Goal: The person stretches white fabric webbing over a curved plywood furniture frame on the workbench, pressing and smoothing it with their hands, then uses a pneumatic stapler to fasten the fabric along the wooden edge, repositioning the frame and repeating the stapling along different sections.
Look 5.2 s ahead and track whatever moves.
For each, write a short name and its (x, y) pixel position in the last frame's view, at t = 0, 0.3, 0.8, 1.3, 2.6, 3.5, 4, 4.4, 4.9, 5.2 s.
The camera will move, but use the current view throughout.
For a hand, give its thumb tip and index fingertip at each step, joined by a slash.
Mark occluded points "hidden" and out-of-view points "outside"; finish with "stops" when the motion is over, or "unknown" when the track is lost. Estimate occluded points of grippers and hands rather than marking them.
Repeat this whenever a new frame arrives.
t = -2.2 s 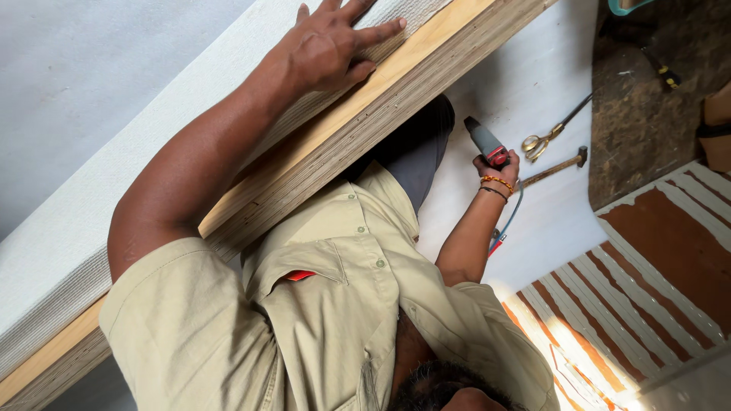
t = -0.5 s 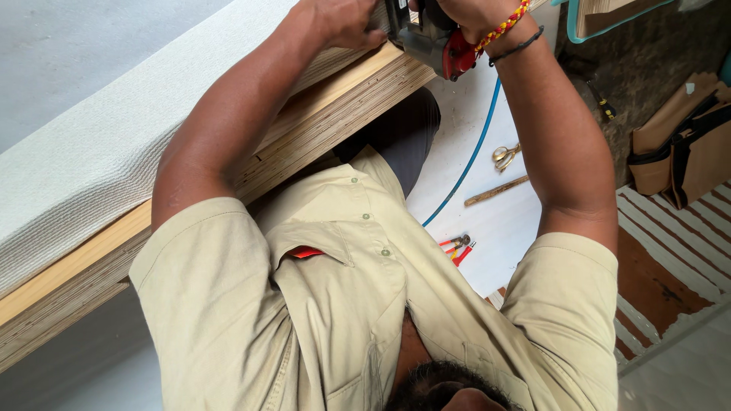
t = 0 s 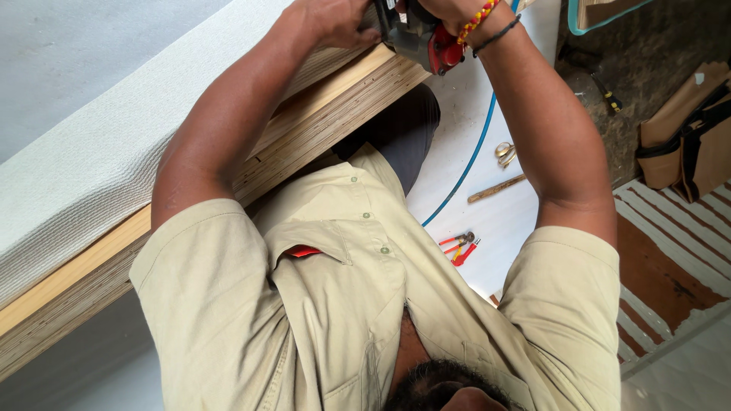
grey and red pneumatic stapler: hidden (482, 60) (468, 160) (428, 163) (424, 182) (427, 166) (417, 145) (416, 149) (422, 152) (422, 152)
white ribbed fabric: (143, 120) (176, 123) (223, 128) (223, 128) (223, 128) (223, 128) (223, 128) (118, 123) (120, 105) (125, 107)
plywood furniture frame: (303, 126) (303, 126) (303, 126) (241, 163) hidden (235, 99) (177, 161) (235, 136) (271, 141) (271, 141)

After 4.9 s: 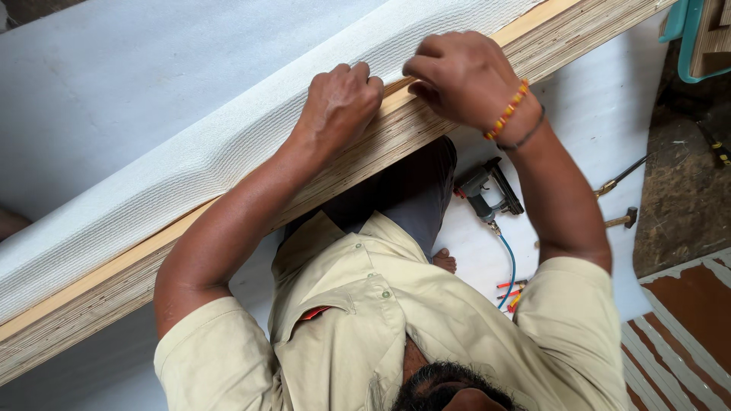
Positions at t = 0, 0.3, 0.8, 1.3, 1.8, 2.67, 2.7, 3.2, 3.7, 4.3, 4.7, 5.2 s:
white ribbed fabric: (240, 137) (242, 138) (241, 140) (258, 117) (334, 60) (355, 61) (354, 63) (350, 71) (338, 83) (325, 98) (318, 101) (300, 104)
left hand: (365, 88)/(358, 91) (371, 86)/(364, 90) (369, 87)/(363, 92) (373, 99)/(370, 97) (365, 21)/(366, 17) (416, 33)/(438, 9) (415, 36)/(438, 11) (412, 61)/(444, 22) (413, 72)/(454, 33) (412, 75)/(453, 50) (411, 72)/(452, 47) (422, 69)/(456, 34)
right hand: (418, 88)/(414, 73) (407, 73)/(409, 62) (418, 71)/(416, 63) (420, 71)/(423, 69) (425, 81)/(423, 80) (428, 72)/(422, 69) (428, 73)/(422, 69) (427, 77)/(418, 69) (429, 82)/(419, 75) (500, 109)/(493, 95) (500, 169)/(502, 166) (460, 91)/(459, 77)

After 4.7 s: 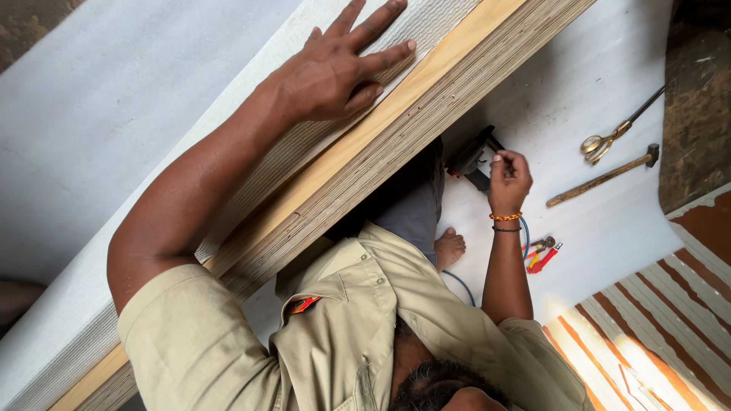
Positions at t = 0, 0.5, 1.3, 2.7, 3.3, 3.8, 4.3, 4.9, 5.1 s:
white ribbed fabric: (274, 160) (261, 161) (214, 151) (211, 139) (209, 157) (233, 138) (303, 71) (275, 129) (259, 137)
left hand: (373, 84)/(411, 47) (384, 77)/(413, 33) (369, 60)/outside (409, 21)/(383, 7) (391, 62)/(390, 54) (362, 119)/(351, 104) unknown
right hand: (494, 153)/(496, 149) (424, 114)/(419, 101) (393, 68)/(398, 64) (409, 23)/(423, 7) (407, 109)/(393, 57) (364, 139)/(376, 76) (334, 151)/(355, 88) (327, 147)/(363, 94) (325, 149)/(364, 97)

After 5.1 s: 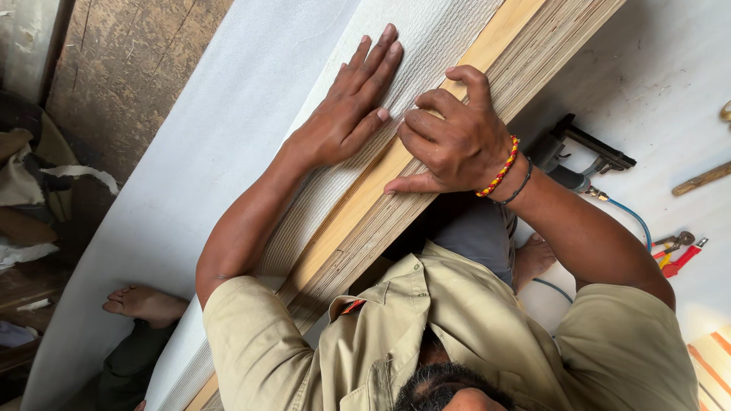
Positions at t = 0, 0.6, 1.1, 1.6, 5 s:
grey and red pneumatic stapler: (580, 154) (580, 154) (580, 154) (572, 149) (481, 116)
white ribbed fabric: (326, 183) (328, 195) (332, 191) (327, 193) (284, 191)
left hand: (387, 113)/(395, 49) (412, 147)/(417, 57) (413, 134)/(435, 73) (413, 116)/(440, 71) (433, 91)/(454, 17)
right hand: (382, 186)/(414, 129) (389, 183)/(418, 122) (416, 172)/(441, 127) (596, 151)/(573, 162) (439, 28)/(450, 32)

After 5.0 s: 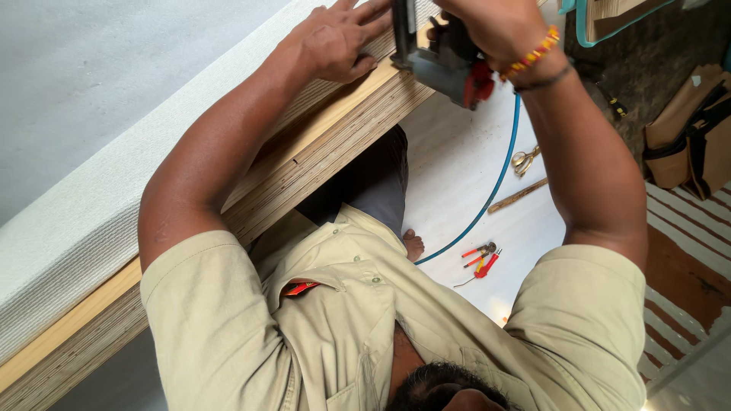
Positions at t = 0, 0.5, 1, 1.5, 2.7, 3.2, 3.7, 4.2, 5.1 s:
grey and red pneumatic stapler: (440, 57) (474, 159) (442, 170) (441, 164) stops
white ribbed fabric: (206, 114) (182, 125) (181, 145) (167, 170) (167, 162) (280, 53) (263, 104) (256, 125) (247, 138)
left hand: (381, 60)/(409, 7) (376, 59)/outside (332, 83)/(331, 14) (299, 83)/(286, 90) (319, 99)/(315, 97) outside (323, 46)/(343, 20) (318, 92)/(342, 42) (330, 99)/(357, 56)
right hand: outside (511, 132)/(496, 139) (452, 163)/(439, 168) (348, 84)/(361, 75) (325, 73)/(325, 78) (338, 87)/(339, 89) (352, 68)/(356, 62) (360, 65)/(366, 58) (349, 110)/(369, 73)

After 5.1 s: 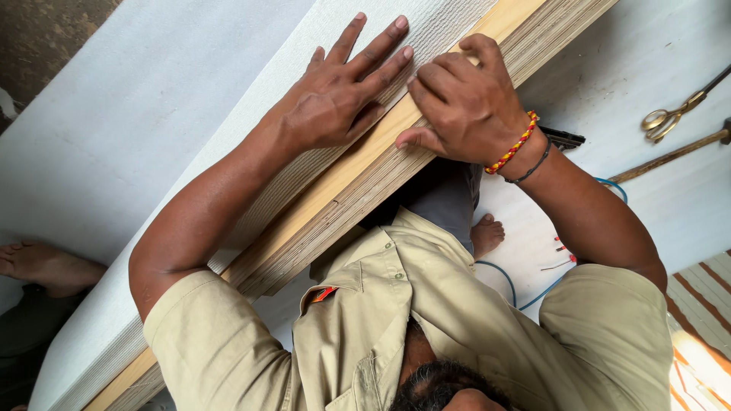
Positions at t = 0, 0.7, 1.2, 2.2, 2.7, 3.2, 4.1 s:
grey and red pneumatic stapler: (560, 138) (527, 149) (547, 156) (471, 92) (445, 90) (436, 90) (517, 105)
white ribbed fabric: (291, 177) (285, 170) (273, 156) (228, 157) (228, 156) (226, 159) (222, 155)
left hand: (380, 107)/(409, 52) (376, 104)/(407, 53) (378, 92)/(406, 25) (394, 98)/(425, 21) (397, 97)/(419, 32) (393, 99)/(408, 38) (385, 97)/(410, 17)
right hand: (394, 139)/(417, 86) (550, 141)/(514, 143) (571, 136)/(568, 137) (440, 24)/(449, 42) (393, 41)/(409, 32) (396, 46)/(407, 44) (511, 80)/(538, 37)

